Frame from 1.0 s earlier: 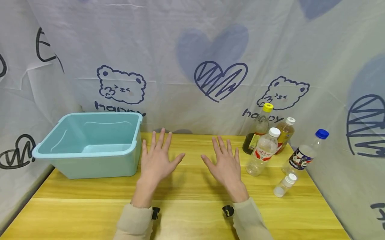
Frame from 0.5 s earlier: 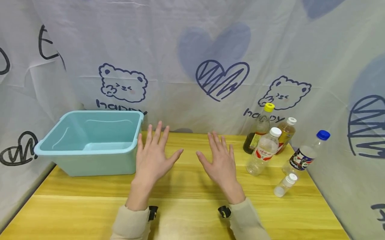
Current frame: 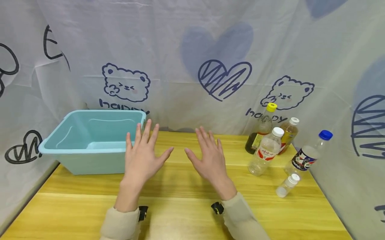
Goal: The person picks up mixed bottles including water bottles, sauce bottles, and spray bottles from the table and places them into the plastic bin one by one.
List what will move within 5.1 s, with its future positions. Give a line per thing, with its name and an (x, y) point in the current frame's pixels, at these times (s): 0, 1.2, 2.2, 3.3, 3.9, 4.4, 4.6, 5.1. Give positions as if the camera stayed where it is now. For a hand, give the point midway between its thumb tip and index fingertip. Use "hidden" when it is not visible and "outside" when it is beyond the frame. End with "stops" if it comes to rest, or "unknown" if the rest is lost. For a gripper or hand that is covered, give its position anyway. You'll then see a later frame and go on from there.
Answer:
light blue plastic bin: (99, 142) (99, 142) (99, 142) (101, 142) (108, 145) (117, 147) (121, 148) (134, 149)
right hand: (190, 138) (152, 132) unknown

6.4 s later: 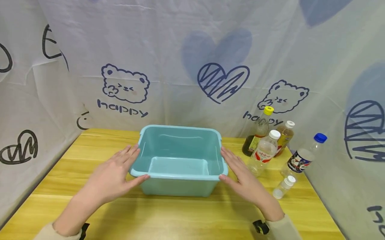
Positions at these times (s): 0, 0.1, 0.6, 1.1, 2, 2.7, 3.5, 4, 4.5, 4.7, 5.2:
light blue plastic bin: (179, 161) (183, 161) (190, 165) stops
small clear bottle with white cap: (284, 187) (284, 187) (284, 187) (284, 187) (284, 187) (283, 187) (282, 186) (276, 181) (270, 171) (268, 166) (259, 149)
left hand: (145, 160) (148, 162) (156, 165) stops
right hand: (217, 161) (221, 162) (229, 165) (238, 166) (285, 166) (284, 173) (284, 174) (281, 170) (279, 160) (278, 155) (270, 139)

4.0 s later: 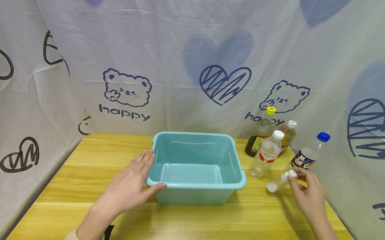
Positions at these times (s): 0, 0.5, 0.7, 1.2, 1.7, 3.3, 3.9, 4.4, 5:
small clear bottle with white cap: (282, 181) (276, 171) (274, 166) (266, 150) (249, 141) (188, 133) (174, 144) (171, 152) (171, 162)
right hand: (285, 170) (283, 160) (282, 155) (274, 139) (254, 128) (187, 122) (174, 135) (171, 144) (170, 153)

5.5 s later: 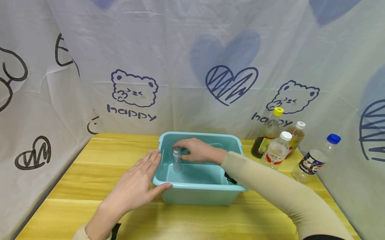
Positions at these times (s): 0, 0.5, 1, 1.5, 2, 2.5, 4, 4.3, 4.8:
right hand: (175, 152) (175, 149) (176, 143) (183, 128) (201, 110) (229, 106) (278, 135) (278, 140) (276, 144)

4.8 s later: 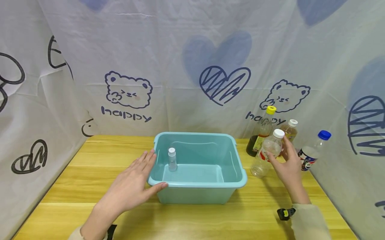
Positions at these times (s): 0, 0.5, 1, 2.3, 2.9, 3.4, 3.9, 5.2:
clear water bottle with red label: (266, 154) (267, 154) (268, 153) (277, 134) (267, 124) (248, 123) (226, 126) (192, 146)
right hand: (270, 142) (269, 144) (270, 144) (283, 128) (273, 120) (253, 119) (231, 121) (193, 136)

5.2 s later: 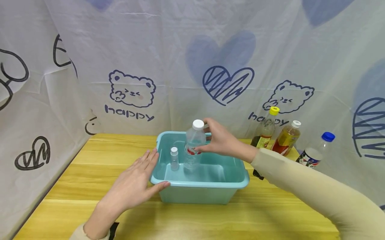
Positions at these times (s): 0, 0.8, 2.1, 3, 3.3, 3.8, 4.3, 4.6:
clear water bottle with red label: (195, 146) (192, 153) stops
right hand: (195, 136) (191, 143) (205, 133) (239, 127) (249, 128) (262, 129) (270, 126) (269, 122)

